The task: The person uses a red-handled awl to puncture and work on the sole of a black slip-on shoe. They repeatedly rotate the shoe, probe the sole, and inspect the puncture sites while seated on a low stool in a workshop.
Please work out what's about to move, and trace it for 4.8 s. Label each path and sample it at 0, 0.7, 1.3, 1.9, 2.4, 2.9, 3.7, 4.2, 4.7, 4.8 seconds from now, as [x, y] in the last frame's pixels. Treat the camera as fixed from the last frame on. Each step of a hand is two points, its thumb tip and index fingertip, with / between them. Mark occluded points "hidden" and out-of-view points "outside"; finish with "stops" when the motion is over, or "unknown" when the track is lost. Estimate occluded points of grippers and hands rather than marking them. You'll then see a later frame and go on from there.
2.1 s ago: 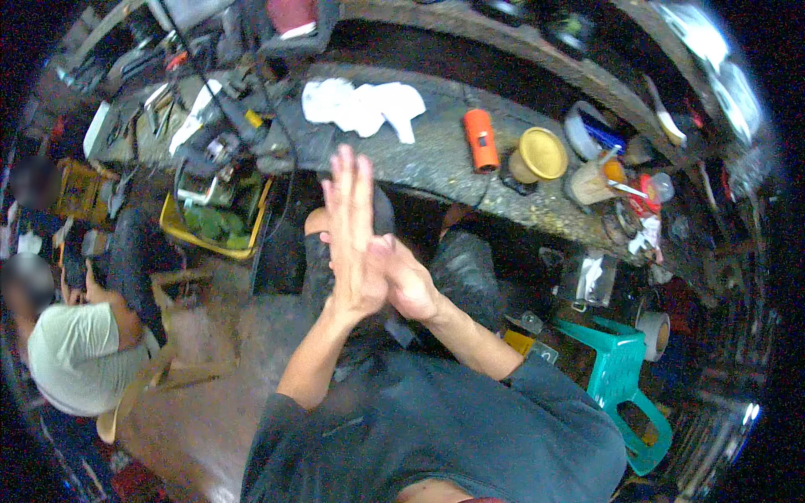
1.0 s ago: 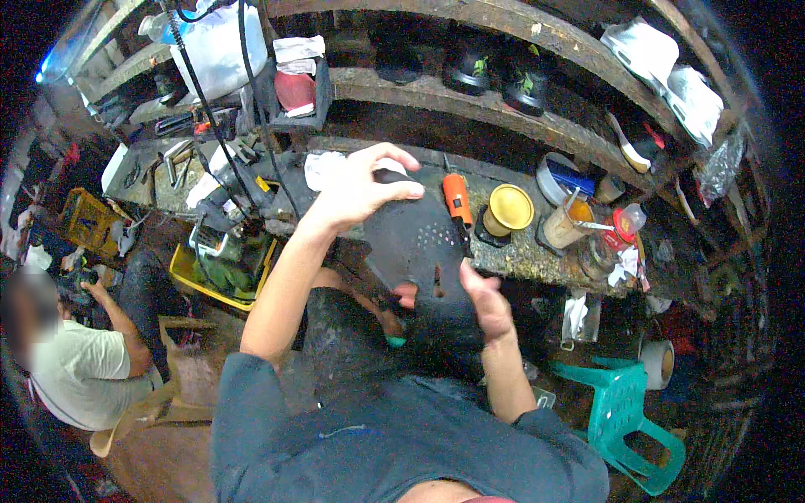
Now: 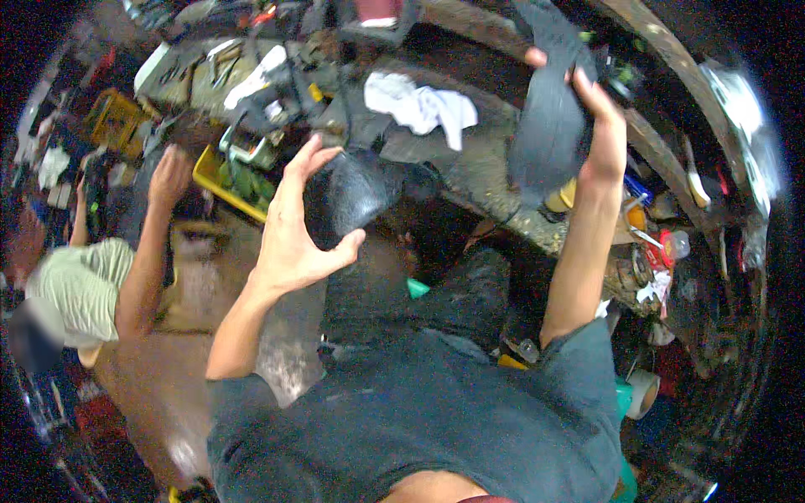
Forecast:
black rubber shoe sole: [551, 107] [487, 20] stops
black rubber shoe sole: [365, 189] [356, 282] [349, 296] [338, 298] [331, 296] [345, 279] [373, 281] stops
red-orange handled awl: hidden hidden [448, 156] [170, 166] [106, 209] [106, 209] hidden hidden hidden hidden
left hand: [358, 232]/[324, 135] [330, 339]/[314, 279] [319, 324]/[319, 302] [312, 322]/[310, 309] [313, 312]/[309, 296] [323, 272]/[310, 247] [399, 464]/[428, 453] [371, 471]/[420, 448] [415, 487]/[444, 461] [416, 482]/[445, 463]
right hand: [581, 77]/[552, 65] [502, 116]/[538, 106] [453, 132]/[447, 106] [179, 166]/[178, 111] [230, 244]/[210, 213] [410, 266]/[409, 256] [424, 265]/[418, 261] stops

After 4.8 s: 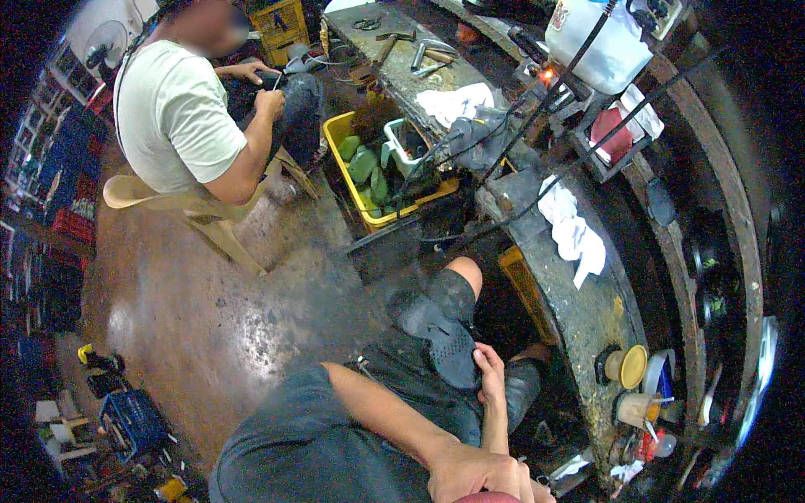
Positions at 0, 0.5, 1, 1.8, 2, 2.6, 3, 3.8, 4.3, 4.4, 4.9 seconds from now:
left hand: outside [487, 489]/[491, 476] [403, 363]/[398, 374] [410, 340]/[391, 364] stops

